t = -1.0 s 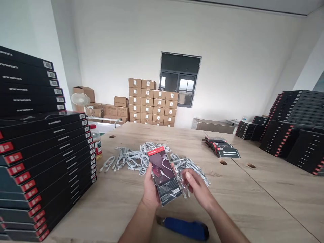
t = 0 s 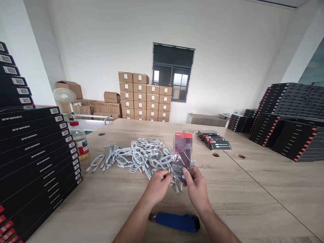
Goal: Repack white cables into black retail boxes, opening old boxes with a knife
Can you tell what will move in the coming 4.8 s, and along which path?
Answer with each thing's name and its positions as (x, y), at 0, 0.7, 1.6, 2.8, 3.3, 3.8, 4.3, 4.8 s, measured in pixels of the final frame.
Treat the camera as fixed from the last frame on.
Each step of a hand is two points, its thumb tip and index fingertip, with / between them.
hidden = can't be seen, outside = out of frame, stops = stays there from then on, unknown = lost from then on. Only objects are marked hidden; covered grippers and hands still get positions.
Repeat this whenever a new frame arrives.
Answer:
black and red retail box: (182, 157) (182, 159) (175, 161) (186, 181) (181, 166) (176, 166) (160, 177) (157, 177)
clear plastic wrap: (180, 162) (176, 168) (175, 164) hidden hidden hidden hidden hidden
left hand: (174, 174)/(170, 185) (171, 168)/(164, 173) (177, 168)/(177, 167) (187, 197)/(183, 168) (176, 176)/(173, 158) (179, 175)/(169, 157) (172, 181)/(181, 163) (172, 188)/(187, 172)
right hand: (183, 167)/(183, 171) (187, 165)/(187, 172) (179, 171)/(177, 167) unknown

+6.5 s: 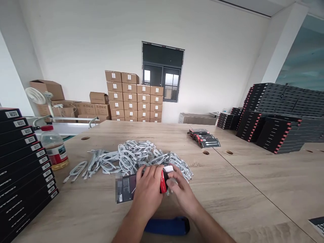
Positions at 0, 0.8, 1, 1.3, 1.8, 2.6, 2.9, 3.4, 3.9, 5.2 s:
black and red retail box: (137, 186) (126, 197) (123, 200) (128, 195) (143, 187) (156, 177) (165, 178) (165, 185) (166, 189) (166, 191)
coiled white cable: hidden (170, 175) (181, 159) hidden hidden hidden hidden hidden hidden hidden
left hand: (155, 184)/(164, 168) (151, 193)/(157, 170) (149, 197)/(155, 173) (153, 195)/(160, 170) (166, 188)/(166, 158) (150, 169)/(144, 155) (158, 171)/(155, 163) (159, 172)/(153, 167) (159, 174)/(164, 171) (158, 174)/(165, 177)
right hand: (167, 178)/(167, 179) (180, 170)/(179, 172) (192, 162)/(190, 163) (189, 163)/(189, 159) (172, 173)/(170, 184) (162, 192)/(169, 172) (175, 177)/(178, 165) (176, 178)/(172, 170) (179, 176)/(175, 173) (180, 175)/(173, 176)

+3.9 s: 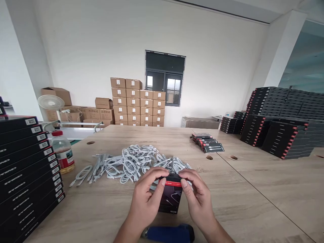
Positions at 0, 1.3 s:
left hand: (163, 179)/(169, 175) (163, 178)/(170, 182)

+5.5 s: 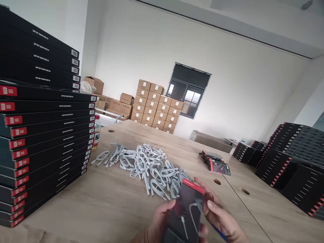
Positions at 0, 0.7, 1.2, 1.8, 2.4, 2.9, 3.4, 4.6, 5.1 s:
blue utility knife: (219, 231) (219, 220) (181, 212) (181, 213) (181, 211) (186, 210) (182, 213) (182, 211) (191, 201)
black and red retail box: (185, 215) (160, 186) (164, 190) (165, 191) (166, 192) (168, 195) hidden (169, 195) (176, 206)
clear plastic wrap: (185, 215) (160, 186) (164, 190) (165, 191) (166, 192) (168, 195) hidden (169, 195) (176, 206)
left hand: (177, 197)/(200, 222) (152, 168)/(168, 174) (160, 172)/(170, 176) (161, 173)/(172, 177) (162, 172)/(174, 185) (163, 173)/(177, 187) unknown
right hand: (208, 197)/(192, 182) (209, 202)/(211, 208) (180, 215)/(176, 205) (179, 215)/(176, 207) (181, 212)/(178, 204) (186, 212)/(183, 206) (181, 216)/(179, 212) (182, 213)/(180, 209) (189, 203)/(190, 201)

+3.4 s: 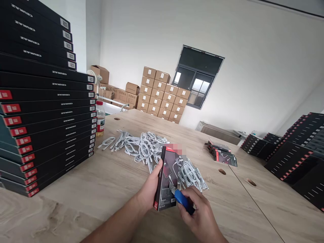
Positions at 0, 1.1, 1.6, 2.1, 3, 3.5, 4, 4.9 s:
blue utility knife: (182, 199) (182, 197) (191, 188) (201, 181) (190, 202) (186, 211) (207, 193) (213, 196)
black and red retail box: hidden (170, 181) (176, 192) (183, 217) (169, 175) (172, 169) (179, 181) (189, 201)
clear plastic wrap: hidden (170, 181) (176, 192) (183, 217) (169, 175) (172, 169) (179, 181) (189, 201)
right hand: (181, 201)/(179, 198) (182, 199)/(180, 195) (190, 190)/(190, 188) (199, 184)/(201, 182) (185, 192)/(184, 193) (181, 190)/(181, 195) (207, 173)/(207, 181) (210, 173)/(209, 181)

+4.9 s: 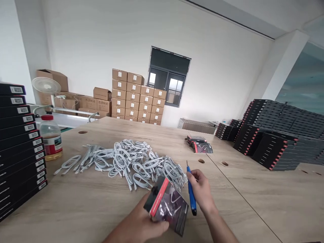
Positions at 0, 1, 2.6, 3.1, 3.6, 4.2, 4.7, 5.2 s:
blue utility knife: (191, 191) (179, 211) (156, 216) (159, 229) (162, 237) (186, 230) (213, 223) (213, 223)
black and red retail box: (168, 206) (149, 199) (132, 195) (134, 194) (136, 193) (143, 191) (161, 183) (156, 191)
clear plastic wrap: (168, 206) (149, 199) (132, 195) (135, 196) (133, 203) (136, 214) (144, 211) hidden
left hand: (169, 219)/(170, 195) (152, 188)/(159, 178) (128, 183)/(133, 178) (129, 181)/(132, 178) (130, 175)/(132, 175) (139, 174)/(142, 173) (154, 199)/(152, 201) unknown
right hand: (186, 171)/(188, 177) (175, 207)/(179, 219) (149, 216)/(154, 218) (157, 222)/(161, 227) (170, 230)/(173, 237) (174, 188)/(175, 188) (168, 180)/(163, 182) (164, 182)/(156, 187)

